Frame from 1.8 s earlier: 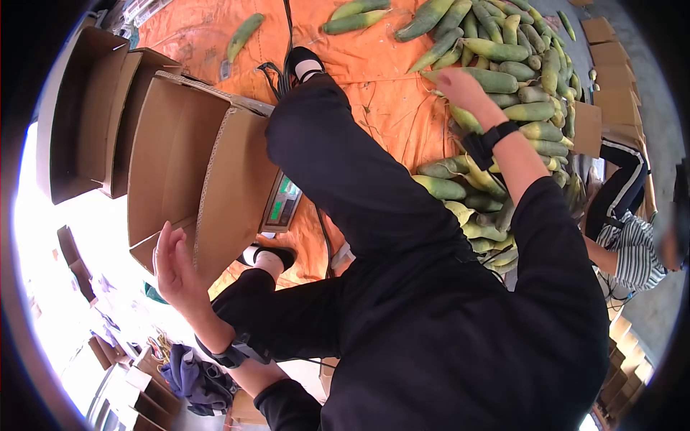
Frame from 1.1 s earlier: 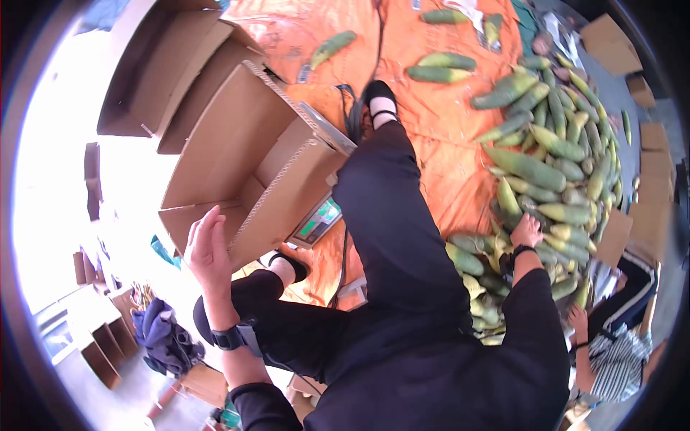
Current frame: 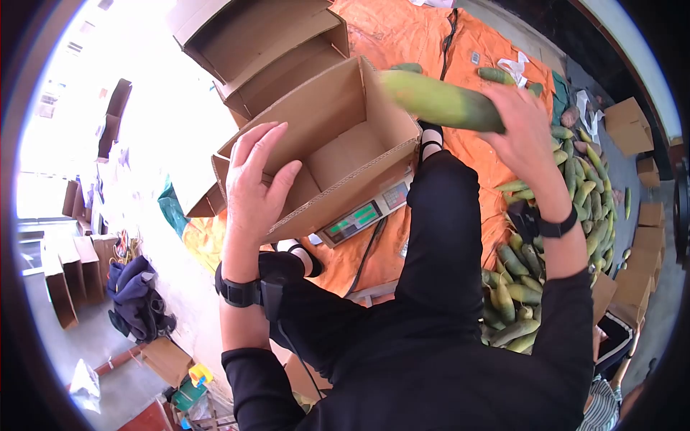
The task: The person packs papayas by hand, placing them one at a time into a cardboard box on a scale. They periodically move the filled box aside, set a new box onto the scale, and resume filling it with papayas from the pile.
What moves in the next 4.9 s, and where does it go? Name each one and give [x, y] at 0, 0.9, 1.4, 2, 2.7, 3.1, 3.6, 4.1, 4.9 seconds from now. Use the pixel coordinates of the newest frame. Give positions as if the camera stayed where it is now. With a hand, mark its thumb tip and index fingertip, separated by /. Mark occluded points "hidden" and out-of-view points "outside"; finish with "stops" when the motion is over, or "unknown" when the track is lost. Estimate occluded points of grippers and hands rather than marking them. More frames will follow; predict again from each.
long green-yellow papaya: [437, 100] [317, 181] hidden hidden [326, 198] stops
green papaya with yellow tip: [470, 287] [470, 287] [470, 287] [493, 251] [529, 174] [391, 113] [317, 172] [329, 160] [346, 144]
thick pale green papaya: [502, 259] [502, 259] [502, 259] [502, 259] [502, 259] [502, 259] [502, 259] [502, 259] [479, 239]
left hand: [288, 162]/[283, 129] [300, 199]/[298, 179] [313, 195]/[315, 179] [305, 187]/[309, 165] [300, 182]/[304, 155] [318, 190]/[294, 123] [302, 200]/[288, 167] [317, 198]/[323, 174] [314, 185]/[316, 165]
right hand: [487, 128]/[487, 92] [462, 135]/[460, 123] [492, 266]/[494, 263] [449, 277]/[455, 270] [535, 177]/[550, 162] [434, 103]/[433, 72] [476, 135]/[473, 124] [510, 272]/[514, 266] [477, 255]/[477, 245]

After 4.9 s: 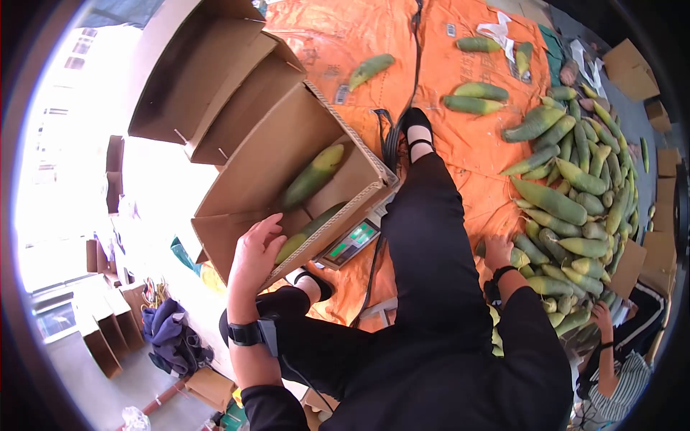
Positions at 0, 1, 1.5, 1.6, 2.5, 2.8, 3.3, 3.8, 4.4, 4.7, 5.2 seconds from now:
thick pale green papaya: [482, 248] [347, 140] [266, 219] [270, 220] [320, 194] [332, 188] stops
small yellowish papaya with thin tail: hidden hidden hidden hidden hidden [518, 280] [529, 165] [271, 208] [272, 211] [280, 217] [290, 232]
left hand: [281, 239]/[279, 216] [263, 243]/[226, 199] [272, 261]/[245, 212] [271, 260]/[250, 216] [276, 232]/[275, 210] [284, 242]/[285, 221] [254, 241]/[252, 222] [262, 256]/[227, 214] [270, 248]/[265, 216] [274, 249]/[269, 217] [270, 246]/[277, 224]
right hand: [490, 253]/[488, 242] [425, 150]/[466, 34] [291, 185]/[288, 149] [359, 153]/[351, 129] [516, 278]/[526, 273] [514, 272]/[513, 273] [547, 163]/[536, 163] [280, 199]/[268, 212] [477, 184]/[478, 168] [530, 262]/[532, 249] [531, 285]/[532, 282]

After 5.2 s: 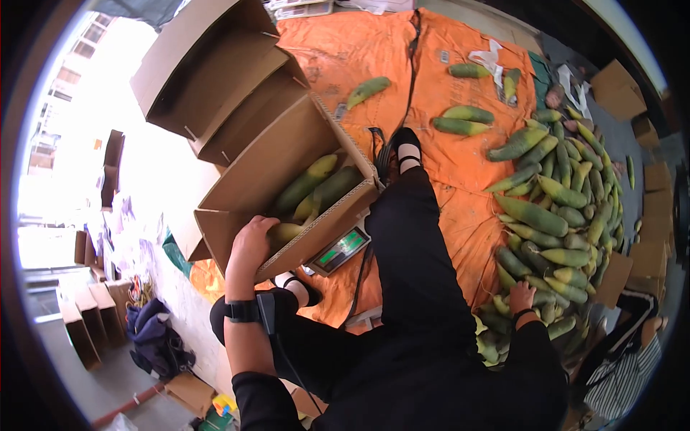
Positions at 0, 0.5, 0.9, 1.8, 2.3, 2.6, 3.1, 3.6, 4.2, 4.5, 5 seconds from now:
small yellowish papaya with thin tail: [285, 233] [296, 212] stops
dark green papaya with yellow tip: hidden [518, 262] [497, 144] [270, 202] [284, 195] stops
yellow-green papaya: hidden hidden hidden hidden hidden hidden [519, 333] [518, 325] [488, 142] [273, 141] [268, 207]
left hand: [267, 239]/[276, 220] [261, 227]/[260, 207] [245, 223]/[238, 202] [263, 236]/[250, 207] [251, 218]/[246, 197] [250, 216]/[246, 200] [253, 219]/[250, 203] [262, 224]/[258, 206] [255, 224]/[250, 202] [238, 214]/[233, 190] [273, 212]/[276, 205]
right hand: [515, 295]/[515, 292] [510, 265]/[517, 248] [507, 153]/[519, 131] [387, 175]/[385, 158] [491, 269]/[495, 265] [531, 306]/[533, 302] [531, 322]/[546, 318] [524, 314]/[522, 316] [464, 177]/[486, 127] [276, 195]/[269, 135] [295, 219]/[284, 204]

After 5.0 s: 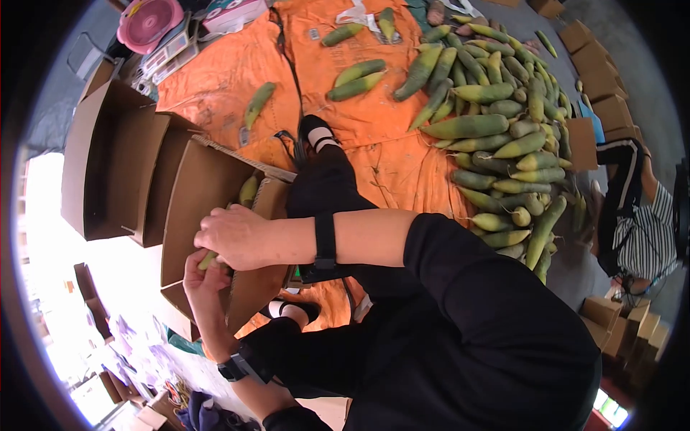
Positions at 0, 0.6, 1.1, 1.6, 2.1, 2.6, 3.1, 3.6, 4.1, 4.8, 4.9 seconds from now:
yellow-green papaya: [211, 255] hidden hidden hidden [241, 258] stops
short pale green papaya: hidden hidden hidden [532, 204] [493, 161] [264, 145] [231, 246] [246, 191] stops
left hand: [212, 257]/[212, 250] [203, 258]/[194, 246] [205, 260]/[196, 249] [203, 262]/[197, 251] [201, 261]/[193, 249] [207, 267]/[166, 245] [225, 274]/[202, 258] [209, 259]/[196, 243] stops
right hand: [230, 253]/[214, 245] [450, 178]/[448, 173] [513, 216]/[511, 210] [527, 200]/[528, 192] [498, 164]/[495, 153] [236, 161]/[218, 148] [300, 127]/[290, 125] [503, 163]/[502, 160] [509, 206]/[512, 201] [519, 207]/[522, 207] [517, 206]/[522, 208]

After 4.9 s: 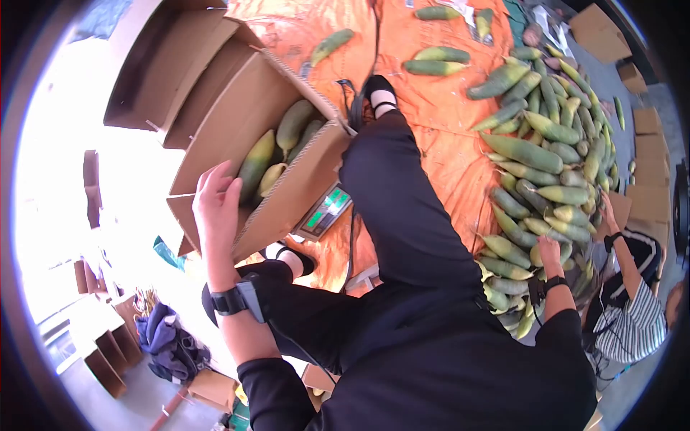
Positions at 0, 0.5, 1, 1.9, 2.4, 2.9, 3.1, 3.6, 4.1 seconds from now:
plump green-yellow papaya: [539, 254] [509, 160] [248, 129] hidden hidden hidden hidden hidden hidden
left hand: [235, 182]/[229, 163] [228, 184]/[217, 165] [234, 191]/[175, 158] [242, 199]/[235, 177] stops
right hand: [538, 248]/[541, 252] [547, 152]/[548, 176] [237, 76]/[247, 103] [494, 205]/[497, 207] [451, 266]/[453, 256] [437, 266]/[438, 254] [439, 262]/[441, 251] [475, 244]/[481, 238] [429, 224]/[436, 210]

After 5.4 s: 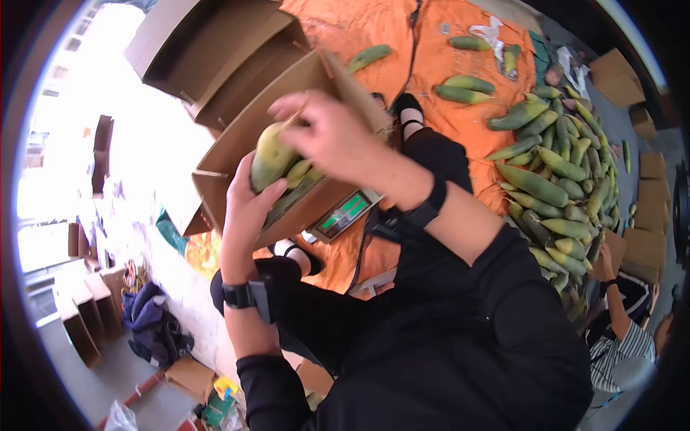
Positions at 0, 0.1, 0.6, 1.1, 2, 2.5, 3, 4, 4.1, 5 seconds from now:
small green-yellow papaya with thin tail: [274, 154] [280, 152] [304, 151] stops
tapered yellow-green papaya with tail: hidden hidden hidden hidden hidden [533, 220] [533, 217] [407, 23] [312, 80] [248, 180]
left hand: [286, 182]/[269, 154] [281, 181]/[267, 160] [244, 171]/[234, 152] [201, 188]/[186, 174] [266, 171]/[263, 154] [260, 172]/[258, 155] [263, 175]/[260, 157] [301, 173]/[258, 102] [300, 169]/[245, 97] [214, 193]/[197, 175]
right hand: [286, 132]/[279, 110] [325, 95]/[323, 77] [366, 82]/[367, 72] [358, 76]/[361, 73] [484, 150]/[487, 148] [532, 228]/[534, 223] [536, 220]/[535, 218] [584, 9]/outside outside [383, 86]/[382, 86]

